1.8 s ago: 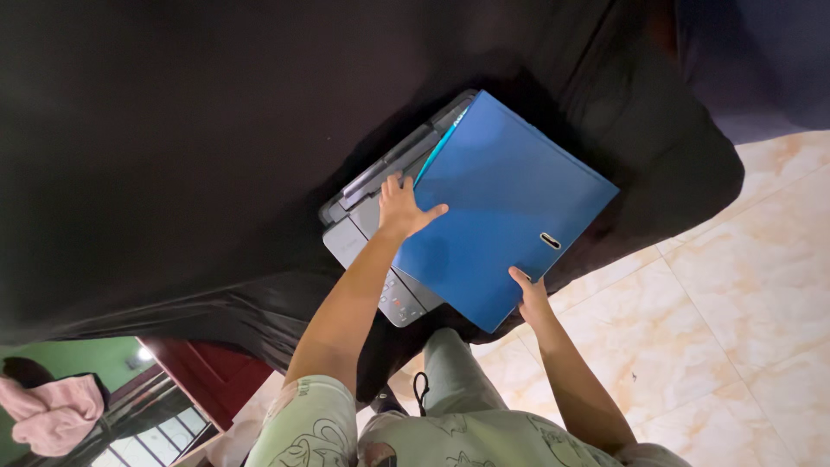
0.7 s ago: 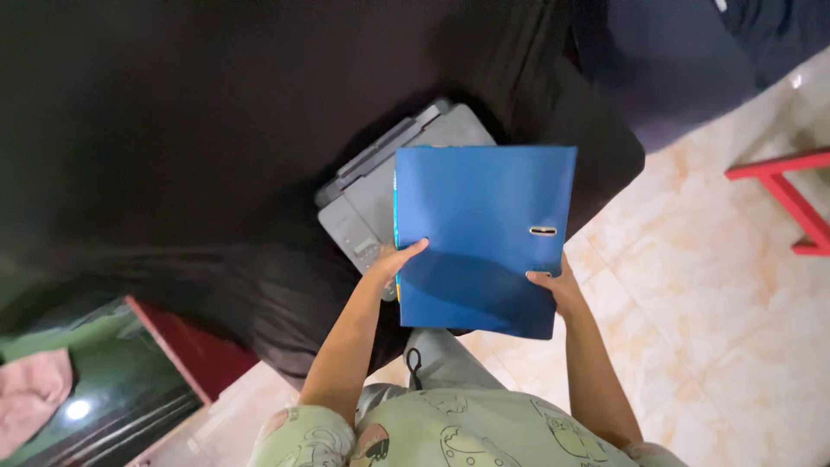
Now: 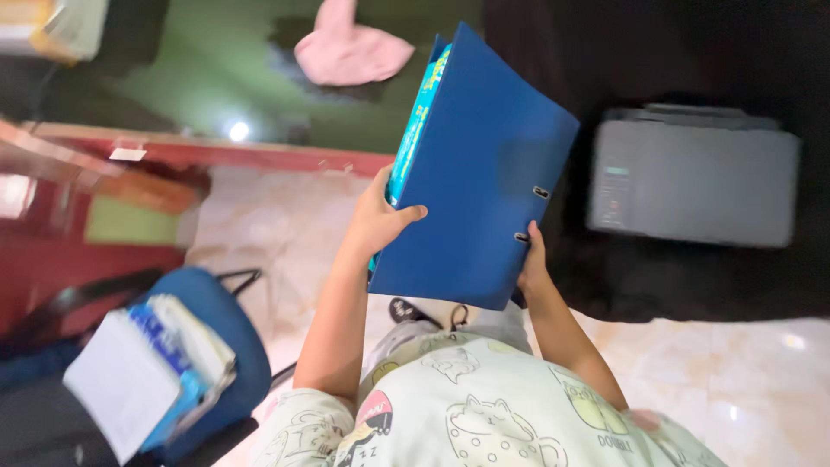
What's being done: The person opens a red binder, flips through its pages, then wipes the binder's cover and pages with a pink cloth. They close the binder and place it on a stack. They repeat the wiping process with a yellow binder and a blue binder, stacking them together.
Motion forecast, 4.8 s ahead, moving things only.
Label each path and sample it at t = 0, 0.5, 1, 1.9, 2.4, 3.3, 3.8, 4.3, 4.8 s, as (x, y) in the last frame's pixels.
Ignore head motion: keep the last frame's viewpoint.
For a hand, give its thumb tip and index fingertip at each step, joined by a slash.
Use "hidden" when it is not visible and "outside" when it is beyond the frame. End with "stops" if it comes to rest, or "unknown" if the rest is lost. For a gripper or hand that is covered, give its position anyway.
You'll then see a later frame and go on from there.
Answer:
blue binder: (467, 176) (319, 205) (260, 145) outside outside outside outside outside outside
pink cloth: (348, 49) (348, 49) (348, 49) outside outside outside outside outside outside
left hand: (421, 213)/(401, 168) (288, 240)/(271, 220) (254, 193)/(246, 182) (217, 55)/(200, 37) (251, 69)/(238, 24) (209, 65)/(176, 14) (114, 45)/(108, 16) (183, 54)/(201, 68) (203, 35)/(175, 38)
right hand: (535, 223)/(502, 223) (431, 206)/(411, 214) (367, 138)/(363, 149) (393, 59)/(392, 50) (293, 26)/outside outside (300, 60)/(320, 28) (193, 75)/(192, 46) (309, 26)/(327, 10)

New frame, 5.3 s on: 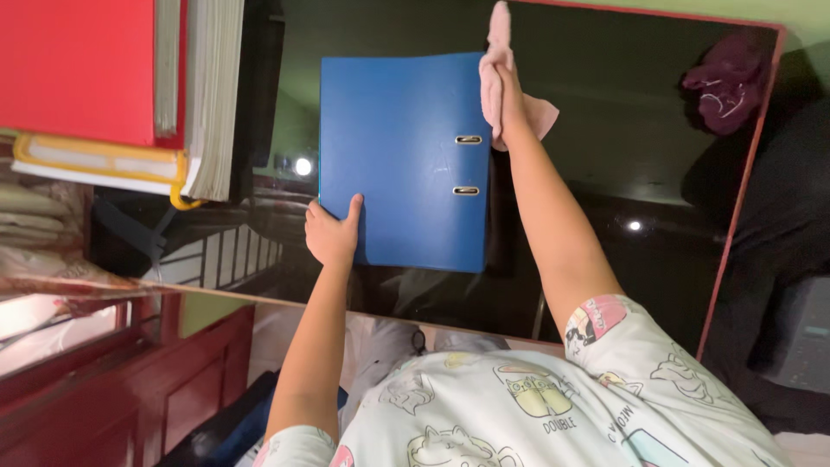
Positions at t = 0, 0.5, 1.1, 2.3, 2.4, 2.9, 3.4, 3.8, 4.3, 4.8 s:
blue binder: (403, 162) (408, 158) (412, 177) (392, 183) (396, 184) (403, 202) (408, 248) (399, 255) (360, 276) (545, 275)
pink cloth: (506, 93) (516, 250) (518, 278) (516, 268) (513, 271) (520, 264) (535, 298) (401, 308) (519, 329) (648, 330)
left hand: (362, 197)/(320, 202) (357, 190)/(339, 204) (355, 202)/(370, 223) (344, 216)/(329, 227) (346, 214)/(327, 225) (341, 223)/(361, 234) (350, 224)/(343, 218) (342, 202)/(346, 201) (323, 213)/(314, 206) (605, 306)/(593, 241)
right hand: (494, 70)/(492, 59) (499, 232)/(493, 225) (512, 258)/(515, 231) (518, 244)/(508, 237) (514, 249)/(513, 226) (531, 246)/(516, 242) (530, 301)/(526, 282) (360, 327)/(356, 329) (546, 336)/(536, 317) (689, 344)/(675, 317)

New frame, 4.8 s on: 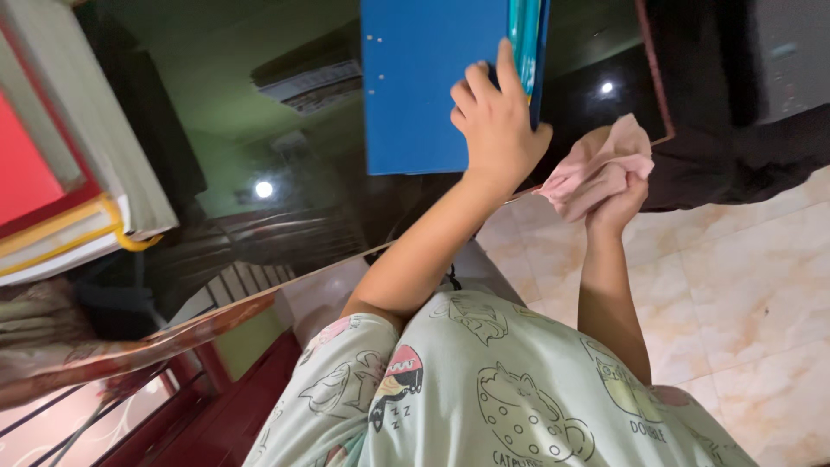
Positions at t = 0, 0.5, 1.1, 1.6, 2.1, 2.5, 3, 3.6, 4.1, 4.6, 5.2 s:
blue binder: (447, 78) (537, 64) (321, 117) (259, 140) (282, 77) (447, 50) (121, 104) stops
pink cloth: (599, 169) (642, 158) (389, 172) (441, 124) (481, 34) (545, 19) (421, 73) (373, 122) (506, 166) (362, 124) (252, 189)
left hand: (535, 127)/(500, 45) (512, 167)/(532, 122) (298, 153)/(270, 130) (325, 161)/(317, 140) (393, 187)/(378, 159) (472, 178)/(458, 148) (352, 183)/(355, 173) (261, 184)/(272, 175) (238, 206)/(254, 199) (173, 223)/(191, 212) (206, 220)/(192, 201)
right hand: (639, 167)/(622, 147) (666, 165)/(654, 153) (355, 217)/(335, 183) (410, 140)/(408, 100) (441, 44)/(428, 4) (485, 27)/outside (397, 81)/(404, 46) (340, 129)/(353, 101) (521, 154)/(535, 136) (339, 145)/(334, 118) (265, 193)/(257, 185)

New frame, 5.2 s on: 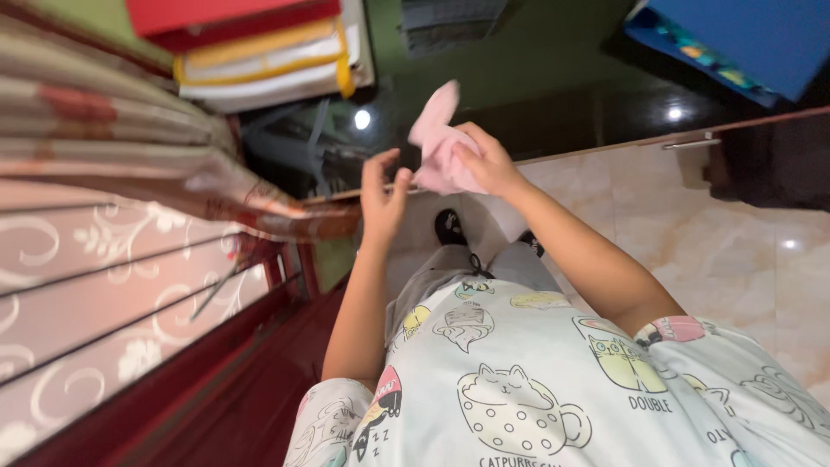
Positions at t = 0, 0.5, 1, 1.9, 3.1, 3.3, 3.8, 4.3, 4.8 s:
blue binder: (742, 42) (742, 42) outside outside outside outside outside outside outside
pink cloth: (444, 145) (674, 126) (621, 100) (707, 40) (701, 136) (604, 95) (690, 121) (714, 98) (755, 28)
left hand: (407, 171)/(393, 151) (549, 138)/(549, 139) (559, 120)/(546, 108) (543, 120)/(535, 93) (572, 120)/(558, 94) (574, 132)/(569, 116) (575, 139)/(593, 99) (640, 107)/(636, 59) (657, 118)/(653, 66)
right hand: (456, 150)/(448, 142) (726, 118)/(736, 99) (576, 112)/(578, 78) (657, 62)/(657, 30) (678, 142)/(703, 135) (571, 130)/(594, 101) (654, 138)/(691, 117) (694, 94)/(732, 78) (757, 32)/(736, 33)

